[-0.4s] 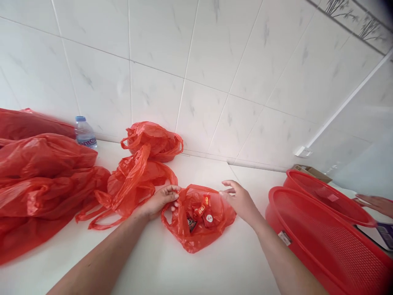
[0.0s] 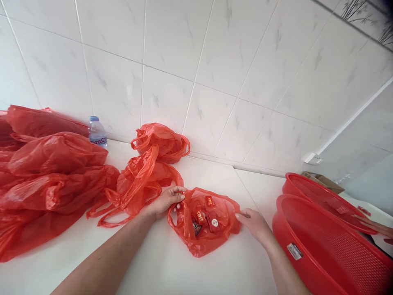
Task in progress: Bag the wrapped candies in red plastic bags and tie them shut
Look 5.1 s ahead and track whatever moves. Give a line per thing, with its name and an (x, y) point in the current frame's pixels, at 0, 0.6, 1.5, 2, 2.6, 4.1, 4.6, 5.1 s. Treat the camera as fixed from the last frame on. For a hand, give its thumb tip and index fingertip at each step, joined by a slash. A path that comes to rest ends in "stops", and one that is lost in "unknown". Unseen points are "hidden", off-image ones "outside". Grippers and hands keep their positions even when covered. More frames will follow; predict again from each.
red plastic bag: (204, 220) (211, 199) (212, 218) (217, 224) (212, 221) (208, 220) (92, 146) (100, 155)
bunch of empty red plastic bags: (141, 185) (141, 185) (141, 185) (141, 185) (141, 185) (141, 185) (141, 185) (158, 179)
left hand: (187, 198)/(187, 193) (179, 160)/(174, 143) (204, 173)/(204, 175) (220, 196)/(222, 196) (210, 186)/(208, 191) (203, 210)/(209, 211) (94, 150)/(87, 131) (155, 180)/(147, 164)
right hand: (239, 211)/(243, 215) (269, 172)/(268, 169) (245, 170)/(232, 166) (227, 172)/(228, 194) (221, 187)/(213, 178) (213, 190)/(210, 193) (212, 189)/(210, 192) (204, 188)/(206, 180)

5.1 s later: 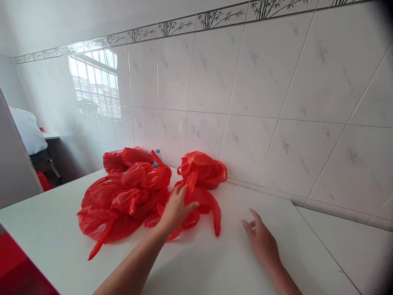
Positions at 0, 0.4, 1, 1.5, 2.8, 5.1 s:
red plastic bag: hidden (230, 203) (270, 205) (261, 237) (250, 218) (275, 254)
bunch of empty red plastic bags: (193, 202) (204, 202) (192, 199) stops
left hand: (193, 203)/(187, 186) (217, 227)/(218, 211) (221, 211)/(224, 205) (231, 234)/(240, 223) (234, 228)/(232, 233) (251, 221)/(253, 221)
right hand: (245, 222)/(248, 212) (235, 227)/(235, 217) (284, 237)/(285, 227) (230, 270)/(224, 252) (261, 242)/(253, 239) unknown

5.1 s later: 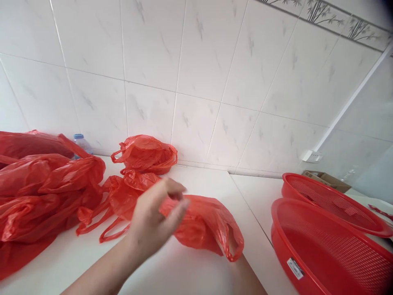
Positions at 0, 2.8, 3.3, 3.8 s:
red plastic bag: (203, 223) (196, 220) (194, 213) (197, 213)
red plastic colander basket: (330, 250) (330, 250) (330, 250) (301, 235)

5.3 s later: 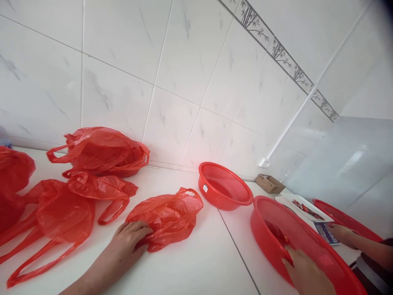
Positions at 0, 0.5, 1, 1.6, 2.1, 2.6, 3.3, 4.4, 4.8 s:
red plastic bag: (166, 217) (143, 205) (122, 204) (136, 201) (168, 231) (170, 230) stops
red plastic colander basket: (301, 246) (256, 233) (187, 213) (235, 216) (265, 262) stops
handful of wrapped candies: (279, 234) (279, 234) (279, 234) (279, 234) (279, 234) (279, 234) (279, 234) (279, 234) (267, 223)
left hand: (144, 242)/(154, 235) (137, 240)/(139, 224) (129, 237)/(130, 221) (129, 237)/(135, 221) (137, 253)/(144, 262) (132, 241)/(133, 258) (131, 237)/(148, 229) (132, 237)/(142, 229) (134, 234)/(144, 228)

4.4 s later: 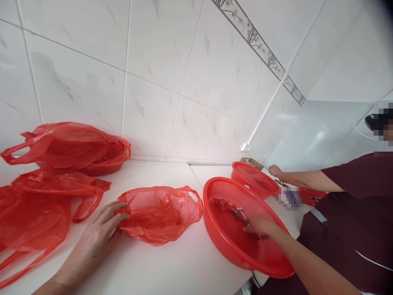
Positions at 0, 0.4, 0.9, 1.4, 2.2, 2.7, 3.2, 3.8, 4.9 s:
handful of wrapped candies: (239, 215) (232, 202) (225, 190) (218, 179) (162, 221) stops
handful of wrapped candies: hidden hidden (236, 224) (236, 224) (236, 224) (225, 206) (204, 210) (171, 216) (170, 218)
left hand: (119, 227)/(130, 219) (122, 224)/(132, 218) (122, 223)/(133, 218) (119, 225)/(133, 221) (122, 227)/(134, 221) (122, 225)/(135, 220) (122, 225)/(132, 225) (117, 225)/(128, 229) (111, 226)/(125, 229)

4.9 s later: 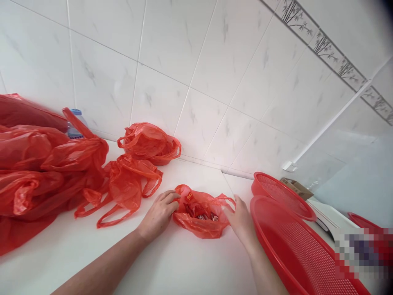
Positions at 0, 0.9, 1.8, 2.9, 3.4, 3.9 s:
red plastic bag: (201, 213) (202, 204) (201, 218) (220, 202) (217, 215) (213, 217)
left hand: (169, 206)/(178, 212) (165, 198)/(169, 194) (171, 219)/(177, 218) (212, 152)/(207, 154) (222, 186)/(224, 179) (212, 188)/(212, 191)
right hand: (226, 205)/(231, 198) (239, 188)/(236, 194) (233, 196)/(225, 199) (253, 167)/(239, 163) (225, 169)/(217, 181) (223, 171)/(206, 172)

